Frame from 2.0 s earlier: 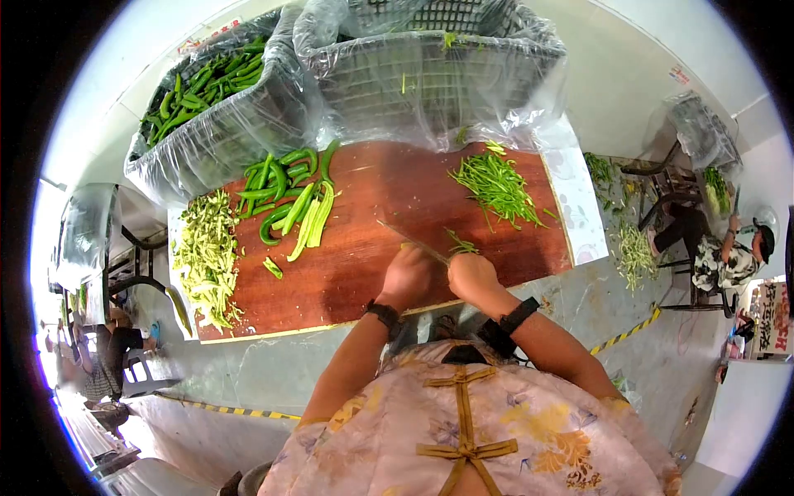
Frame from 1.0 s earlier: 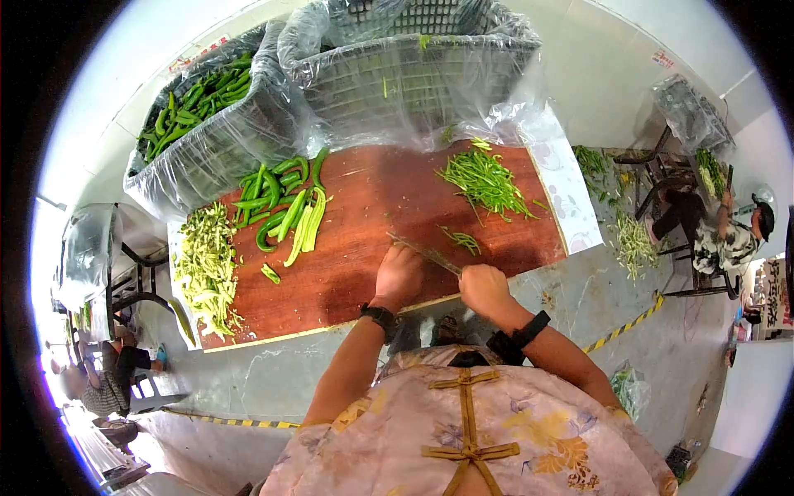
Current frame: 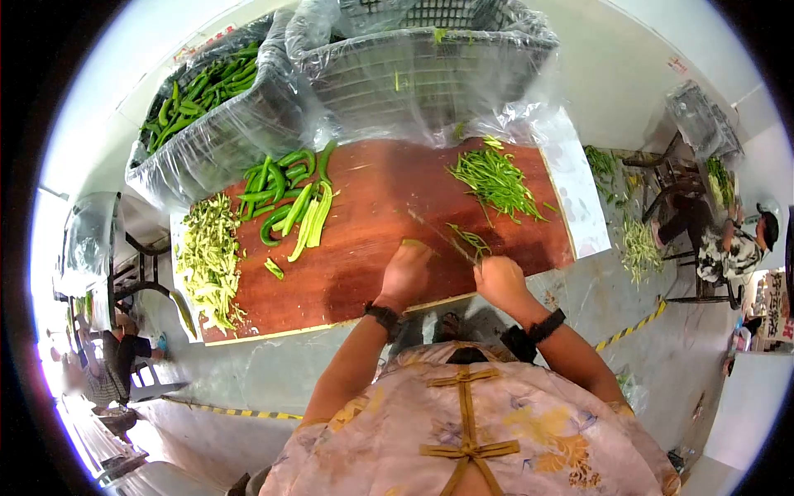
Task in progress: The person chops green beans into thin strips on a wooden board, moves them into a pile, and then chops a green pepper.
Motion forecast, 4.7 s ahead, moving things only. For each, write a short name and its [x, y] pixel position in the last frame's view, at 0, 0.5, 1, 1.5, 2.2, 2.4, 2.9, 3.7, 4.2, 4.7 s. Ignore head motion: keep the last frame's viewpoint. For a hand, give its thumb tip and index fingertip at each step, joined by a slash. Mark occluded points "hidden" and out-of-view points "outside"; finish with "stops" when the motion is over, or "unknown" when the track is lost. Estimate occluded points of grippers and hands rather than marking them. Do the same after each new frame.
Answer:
steel cleaver: [447, 241] [461, 252] [462, 255] [435, 231] [444, 247] [424, 225] [452, 253] [454, 248] [445, 250] [435, 228]
thin green pepper piece: [417, 244] hidden hidden hidden hidden hidden hidden [446, 247] hidden hidden
left hand: [422, 263]/[431, 249] [446, 268]/[456, 253] [446, 265]/[457, 250] [447, 265]/[456, 252] [446, 267]/[452, 259] [445, 266]/[452, 256] [446, 267]/[452, 256] [436, 266]/[444, 251] stops
right hand: [475, 269]/[486, 274] [491, 278]/[498, 280] [493, 280]/[500, 282] [462, 254]/[472, 260] [477, 272]/[482, 275] [458, 250]/[463, 254] [484, 278]/[492, 282] [478, 270]/[487, 274] [479, 276]/[487, 279] [464, 254]/[472, 259]

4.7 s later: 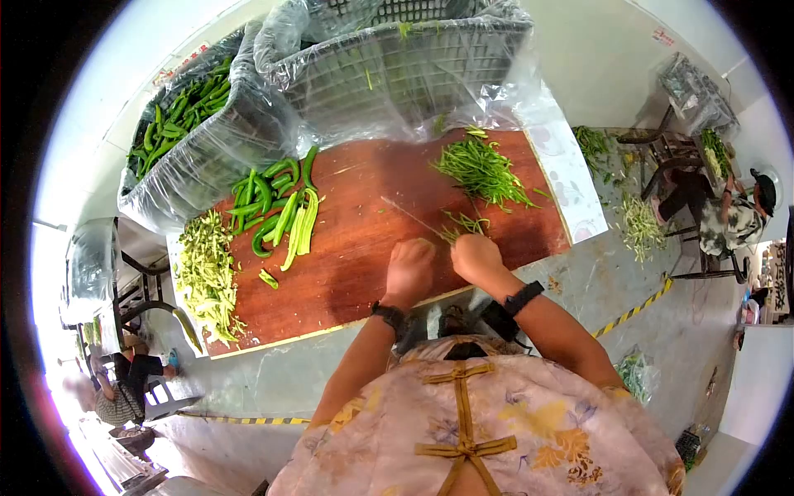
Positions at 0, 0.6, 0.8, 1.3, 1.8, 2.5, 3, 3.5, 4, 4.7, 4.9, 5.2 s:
steel cleaver: [422, 224] [421, 238] [402, 219] [430, 245] [412, 214] [419, 238] [437, 229] [456, 257] [467, 171] [452, 219] [455, 228] [460, 234]
small bunch of green pepper strips: [463, 227] [463, 227] [463, 227] [463, 227] [463, 227] [463, 227] [463, 227] [467, 231] [469, 177] hidden hidden hidden
left hand: [428, 260]/[433, 248] [426, 262]/[433, 250] [428, 261]/[434, 248] [425, 262]/[430, 250] [426, 260]/[432, 250] [424, 260]/[428, 254] [423, 257]/[431, 248] [374, 257]/[378, 252] [379, 259]/[381, 253] [327, 261]/[326, 251] [284, 273]/[276, 262] [270, 280]/[263, 269]
right hand: [452, 249]/[462, 253] [456, 264]/[462, 267] [436, 244]/[443, 247] [461, 268]/[471, 273] [436, 243]/[446, 247] [452, 259]/[461, 263] [461, 249]/[471, 251] [489, 276]/[496, 265] [496, 195]/[506, 188] [480, 244]/[497, 249] [481, 257]/[496, 260] [485, 261]/[496, 262]

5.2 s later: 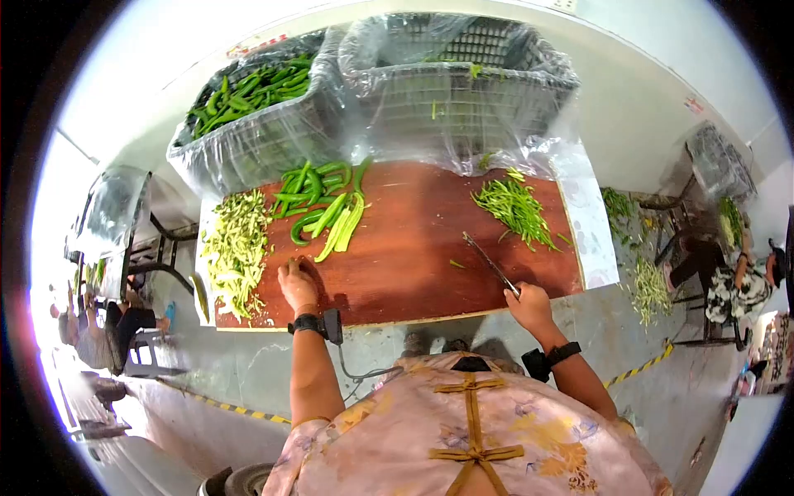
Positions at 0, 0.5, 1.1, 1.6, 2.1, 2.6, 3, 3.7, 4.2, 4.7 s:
steel cleaver: [489, 262] [490, 260] [492, 263] [477, 273] [485, 247] [476, 271] [469, 268] [473, 268] [467, 253] [462, 263]
short green pepper piece: [295, 262] [408, 253] [468, 275] [471, 271] [474, 267] hidden hidden hidden hidden hidden
left hand: [300, 268]/[297, 256] [407, 255]/[414, 248] [460, 278]/[463, 273] [461, 286]/[466, 276] [471, 281]/[479, 267] [467, 282]/[471, 273] stops
right hand: [507, 289]/[516, 293] [508, 288]/[516, 292] [508, 289]/[517, 292] [499, 294]/[509, 294] [505, 275]/[514, 277] [501, 294]/[511, 294] [496, 290]/[503, 291] [499, 294]/[506, 298] [490, 276]/[497, 281] [486, 287]/[494, 293]

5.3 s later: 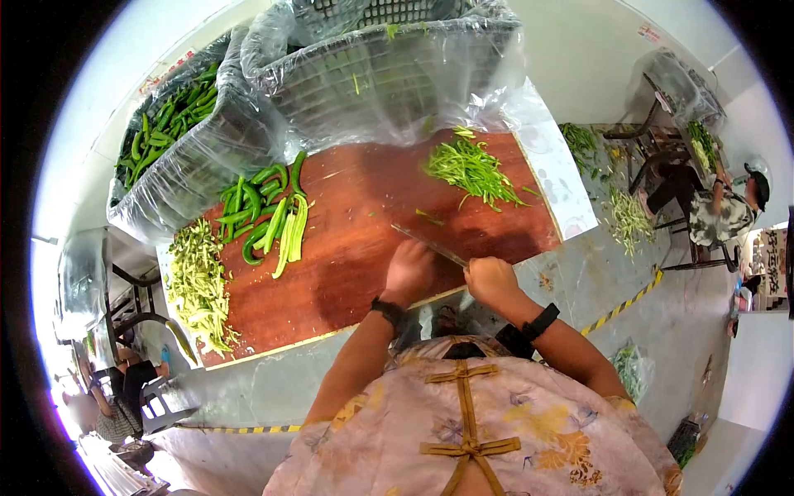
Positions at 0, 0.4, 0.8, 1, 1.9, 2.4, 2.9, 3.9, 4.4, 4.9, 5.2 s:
steel cleaver: [434, 247] [411, 227] [435, 247] [433, 248] [430, 248] [423, 242] [409, 235] [406, 223] [430, 248] [412, 234] [446, 240]
right hand: [466, 270]/[475, 273] [438, 247]/[449, 250] [465, 271]/[475, 275] [464, 272]/[474, 277] [460, 272]/[471, 277] [457, 264]/[468, 268] [441, 255]/[450, 259] [438, 245]/[449, 250] [463, 271]/[475, 275] [444, 255]/[453, 260] [461, 260]/[474, 256]

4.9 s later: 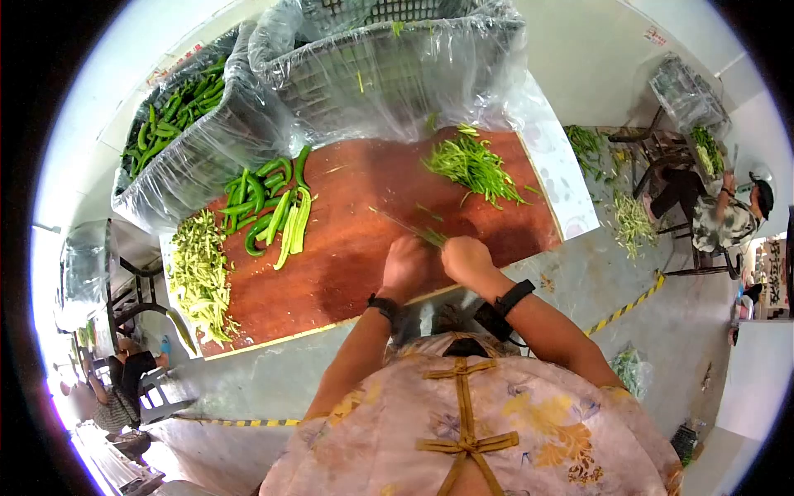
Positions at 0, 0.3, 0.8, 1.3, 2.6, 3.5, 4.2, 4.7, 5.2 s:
steel cleaver: [413, 229] [447, 235] [438, 246] [470, 148] [454, 226] [455, 231] [445, 235] [431, 245] [433, 248]
long green pepper half: [301, 223] [301, 223] [301, 223] [301, 223] [360, 222] [392, 249] [392, 240] [379, 247] [378, 253]
left hand: [422, 257]/[426, 250] [425, 253]/[429, 243] [355, 261]/[360, 258] [358, 262]/[362, 259] [354, 243]/[357, 230] [388, 230]/[383, 218] [406, 249]/[407, 236] [422, 251]/[422, 248] [423, 250]/[427, 244]
right hand: [444, 251]/[453, 256] [460, 256]/[474, 252] [460, 271]/[472, 250] [484, 172]/[493, 182] [478, 252]/[488, 258] [477, 256]/[484, 256] [471, 261]/[481, 261] [458, 268]/[471, 268] [457, 274]/[472, 275]

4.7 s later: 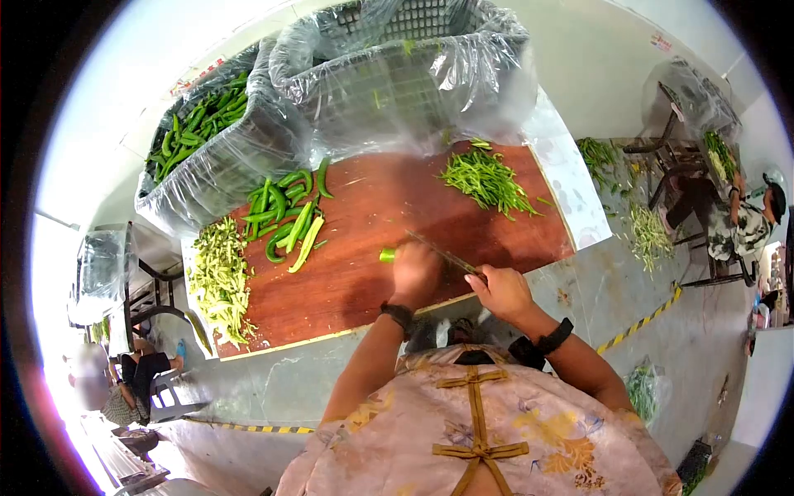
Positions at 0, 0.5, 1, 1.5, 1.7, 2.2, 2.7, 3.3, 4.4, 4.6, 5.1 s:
steel cleaver: [444, 254] [446, 257] [441, 253] [437, 254] [437, 252] [431, 242] [444, 259] [431, 237] [441, 257] stops
right hand: [470, 276]/[484, 277] [469, 282]/[485, 283] [470, 274]/[479, 274] [468, 275]/[477, 278] [469, 275]/[478, 279] [460, 261]/[469, 265] [477, 280]/[486, 283] [459, 260]/[467, 263] [470, 277]/[481, 279] [473, 280]/[483, 282] [465, 276]/[476, 280]

